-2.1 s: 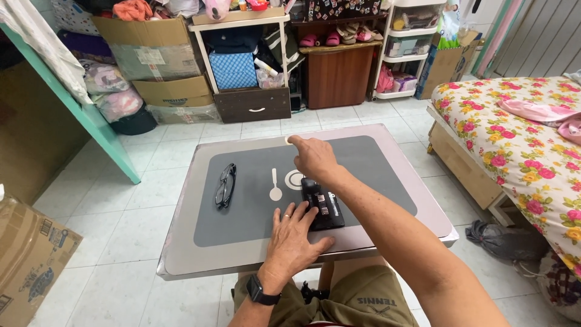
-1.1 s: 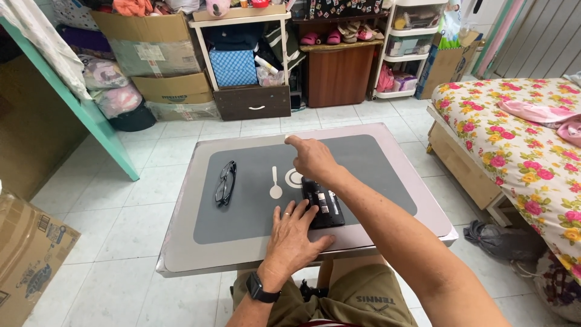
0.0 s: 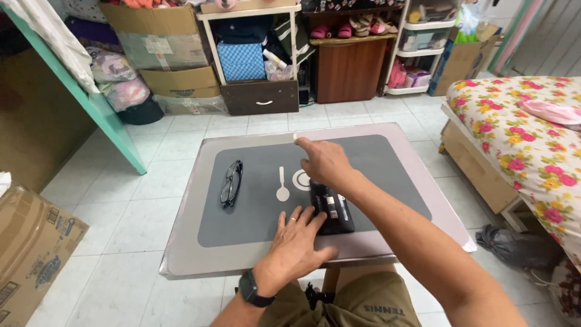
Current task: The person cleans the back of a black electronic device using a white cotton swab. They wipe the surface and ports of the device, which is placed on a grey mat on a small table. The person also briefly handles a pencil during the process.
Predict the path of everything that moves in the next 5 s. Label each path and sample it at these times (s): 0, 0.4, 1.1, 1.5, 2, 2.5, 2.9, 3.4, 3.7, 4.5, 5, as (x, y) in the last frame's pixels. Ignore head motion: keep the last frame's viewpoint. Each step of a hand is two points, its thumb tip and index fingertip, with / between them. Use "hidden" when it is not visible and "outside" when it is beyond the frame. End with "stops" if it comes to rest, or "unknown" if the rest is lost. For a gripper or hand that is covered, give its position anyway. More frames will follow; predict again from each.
gold precision screwdriver: hidden hidden (320, 155) (320, 153) (323, 151) (364, 130) (369, 133) (369, 134) (368, 138) (392, 149) (393, 156)
tiny black screw: hidden hidden (313, 176) (312, 174) (311, 177) (311, 164) (311, 157) (310, 147) stops
left hand: (333, 249)/(325, 215) (291, 197)/(289, 194) (302, 182)/(299, 187) (303, 182)/(303, 181) (312, 174)/(313, 173) (308, 151)/(303, 161) (312, 146)/(311, 151) (303, 143)/(305, 141) (313, 150)/(309, 143) (309, 176)/(293, 165) (339, 239)/(322, 214)
right hand: (307, 159)/(299, 142) (308, 160)/(296, 142) (321, 159)/(307, 144) (322, 152)/(310, 141) (324, 147)/(313, 135) (368, 124)/(371, 114) (375, 126)/(376, 120) (377, 128)/(376, 121) (378, 131)/(382, 122) (397, 148)/(403, 144) (399, 152)/(405, 148)

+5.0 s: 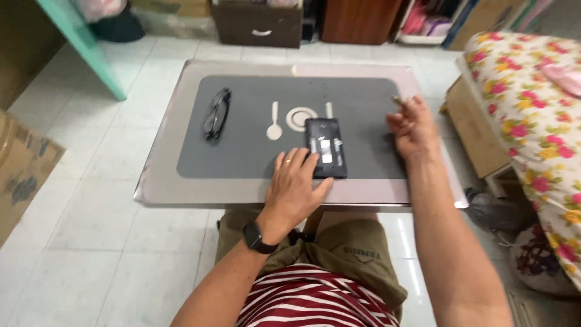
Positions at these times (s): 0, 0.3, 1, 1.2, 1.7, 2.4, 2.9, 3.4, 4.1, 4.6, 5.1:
gold precision screwdriver: (400, 104) (395, 112) (376, 119) (353, 113) (339, 98) (325, 123) (325, 120) (325, 118) hidden hidden hidden
right hand: (408, 98)/(415, 95) (401, 104)/(409, 99) (384, 111)/(396, 96) (355, 101)/(357, 84) (340, 83)/(334, 69) (326, 107)/(321, 97) (327, 104)/(320, 96) (322, 100)/(323, 96) (316, 109)/(299, 91) (318, 112)/(306, 89) (316, 118)/(304, 94)

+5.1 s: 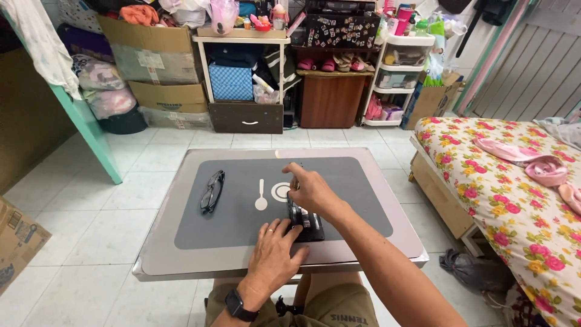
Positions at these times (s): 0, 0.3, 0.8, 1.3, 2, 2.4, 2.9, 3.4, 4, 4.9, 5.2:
right hand: (295, 191)/(284, 173) (297, 190)/(286, 174) (292, 185)/(295, 175) (294, 185)/(292, 178) (293, 182)/(294, 180) (291, 182)/(290, 176) (294, 186)/(288, 174) stops

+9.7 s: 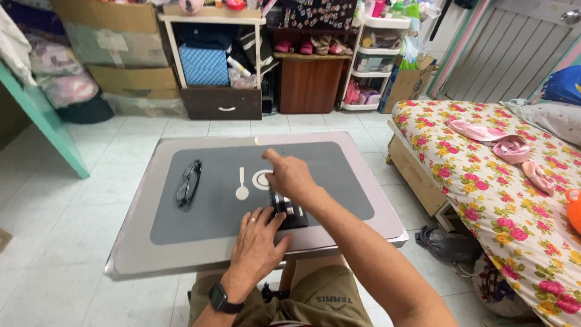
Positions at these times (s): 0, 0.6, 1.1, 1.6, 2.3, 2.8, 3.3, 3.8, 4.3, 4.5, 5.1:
right hand: (272, 174)/(265, 157) (277, 174)/(267, 156) (273, 172)/(265, 157) (275, 173)/(267, 156) (274, 174)/(263, 160) (279, 174)/(260, 162) (279, 178)/(259, 168) (277, 174)/(268, 158) (273, 171)/(265, 159) (281, 174)/(261, 161) (278, 175)/(266, 159)

